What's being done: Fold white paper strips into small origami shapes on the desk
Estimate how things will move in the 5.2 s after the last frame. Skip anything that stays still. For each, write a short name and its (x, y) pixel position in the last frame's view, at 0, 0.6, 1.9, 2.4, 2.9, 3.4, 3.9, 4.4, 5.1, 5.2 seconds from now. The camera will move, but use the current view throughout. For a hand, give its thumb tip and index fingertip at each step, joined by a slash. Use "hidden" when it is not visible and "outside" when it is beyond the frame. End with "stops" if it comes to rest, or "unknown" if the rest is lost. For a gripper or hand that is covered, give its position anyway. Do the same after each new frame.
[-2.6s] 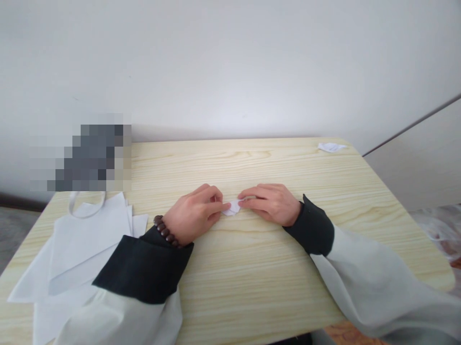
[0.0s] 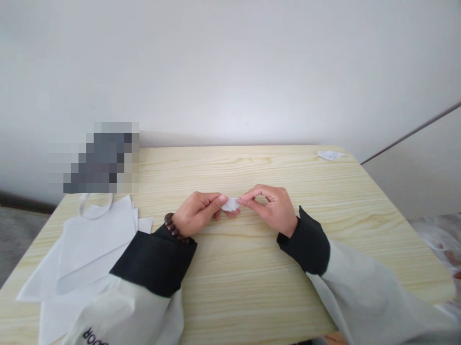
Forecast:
folded white origami piece: (230, 204) (232, 206) (231, 196) (234, 198) (236, 198) (233, 198) (233, 197) (234, 198) (232, 193) (233, 193)
left hand: (229, 200)/(237, 212) (235, 207)/(241, 213) (235, 192)/(238, 186) (238, 198)/(240, 187) (233, 198)/(229, 185) (228, 200)/(230, 189) (229, 196)/(233, 188) (227, 195)/(231, 188) (234, 196)/(232, 179) (232, 194)/(234, 183)
right hand: (240, 201)/(240, 203) (241, 203)/(239, 207) (234, 201)/(237, 198) (239, 204)/(238, 195) (240, 197)/(241, 198) (241, 199)/(242, 201) (240, 199)/(240, 197) (241, 201)/(241, 193) (248, 195)/(239, 195) (248, 195)/(239, 195)

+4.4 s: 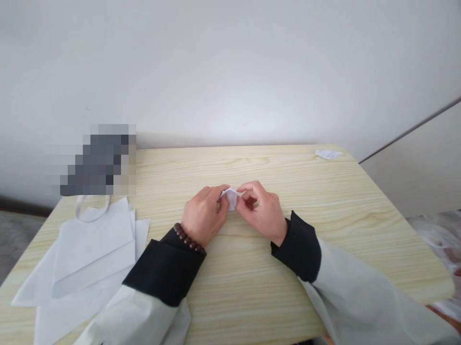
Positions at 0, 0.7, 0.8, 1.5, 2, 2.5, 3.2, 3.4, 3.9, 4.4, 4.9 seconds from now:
left hand: (224, 196)/(229, 188) (230, 197)/(229, 180) (228, 195)/(231, 183) (228, 190)/(230, 189) (236, 202)/(226, 193) (235, 202)/(229, 195) (231, 190)/(228, 194) (231, 190)/(228, 196) (235, 202)/(230, 202) (238, 206)/(235, 200) (237, 209)/(231, 214)
right hand: (238, 201)/(238, 193) (245, 195)/(236, 195) (245, 195)/(236, 196) (246, 194)/(237, 196) (243, 196)/(233, 197) (235, 199)/(236, 192) (231, 204)/(236, 201) (232, 204)/(237, 202) (236, 197)/(236, 195) stops

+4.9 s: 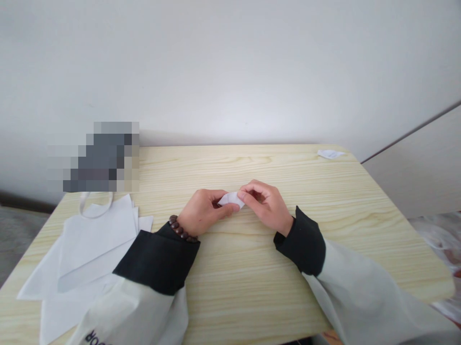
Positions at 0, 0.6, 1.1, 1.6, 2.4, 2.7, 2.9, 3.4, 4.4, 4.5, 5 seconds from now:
folded white origami piece: (232, 199) (234, 200) (235, 200) (235, 190) (234, 188) (235, 191) (233, 189) (234, 189) (232, 199) stops
left hand: (240, 207)/(233, 212) (236, 194)/(232, 203) (237, 194)/(233, 197) (226, 182)/(223, 185) (231, 200)/(229, 179) (231, 198)/(227, 196) (229, 196)/(221, 195) (227, 195)/(219, 194) (233, 205)/(230, 190) (232, 203)/(232, 200) (232, 202)/(232, 203)
right hand: (239, 195)/(240, 200) (240, 193)/(239, 197) (241, 193)/(241, 197) (248, 185)/(247, 186) (247, 187)/(246, 186) (247, 187)/(245, 186) (249, 187)/(246, 185) (250, 186)/(249, 180) (240, 199)/(244, 199) (239, 200)/(243, 201) (236, 205)/(237, 201)

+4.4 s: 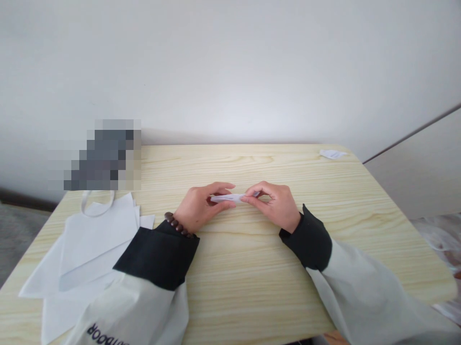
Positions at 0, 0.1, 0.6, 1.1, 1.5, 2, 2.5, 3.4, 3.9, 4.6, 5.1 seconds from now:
left hand: (235, 204)/(233, 190) (235, 202)/(235, 199) (235, 202)/(235, 202) (231, 205)/(236, 202) (228, 204)/(224, 195) (225, 197)/(223, 194) (225, 199)/(221, 195) (229, 200)/(229, 197) (231, 202)/(232, 199) (231, 202)/(232, 198) (227, 207)/(231, 199)
right hand: (243, 199)/(246, 199) (241, 200)/(245, 201) (239, 205)/(239, 201) (246, 200)/(240, 198) (246, 199)/(246, 193) (252, 197)/(248, 200) (247, 198)/(244, 192) (245, 204)/(243, 201) (240, 202)/(236, 198) (241, 201)/(235, 197) (243, 201)/(240, 201)

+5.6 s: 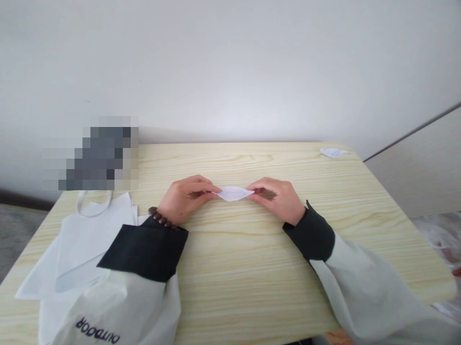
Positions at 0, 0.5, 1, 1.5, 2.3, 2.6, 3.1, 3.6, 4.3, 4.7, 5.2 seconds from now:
folded white origami piece: (233, 194) (232, 194) (230, 195) (226, 199) (225, 203) (225, 204) (224, 208) (226, 203) (229, 188) stops
left hand: (220, 194)/(223, 193) (221, 195)/(224, 188) (222, 198)/(225, 195) (226, 200)/(231, 198) (226, 197)/(228, 196) (226, 197)/(227, 196) (231, 199)/(227, 198) (228, 195)/(226, 192) (218, 190)/(217, 184) (218, 188)/(217, 189) (219, 187)/(215, 184)
right hand: (248, 198)/(245, 193) (252, 191)/(245, 190) (246, 196)/(241, 194) (244, 198)/(238, 197) (242, 199)/(239, 201) (243, 199)/(239, 202) (242, 200)/(239, 202) (244, 195)/(241, 198) (247, 193)/(245, 185) (251, 187)/(247, 189) (252, 185)/(249, 180)

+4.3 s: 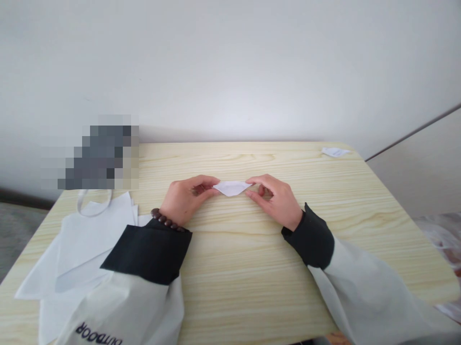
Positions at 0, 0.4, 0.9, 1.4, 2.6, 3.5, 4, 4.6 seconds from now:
folded white origami piece: (232, 188) (233, 189) (234, 189) (241, 184) (341, 159) (349, 168) stops
white paper sheet: (94, 242) (94, 242) (94, 242) (94, 242) (94, 242) (94, 242) (113, 249) (106, 250)
left hand: (220, 190)/(219, 184) (219, 188)/(218, 189) (221, 186)/(217, 184) (222, 189)/(220, 191) (232, 194)/(233, 179) (145, 244)/(132, 216) (152, 237)/(145, 216) (134, 245)/(143, 235)
right hand: (249, 193)/(246, 185) (253, 187)/(248, 189) (254, 185)/(251, 180) (262, 181)/(258, 182) (331, 168)/(337, 162) (247, 191)/(243, 185) stops

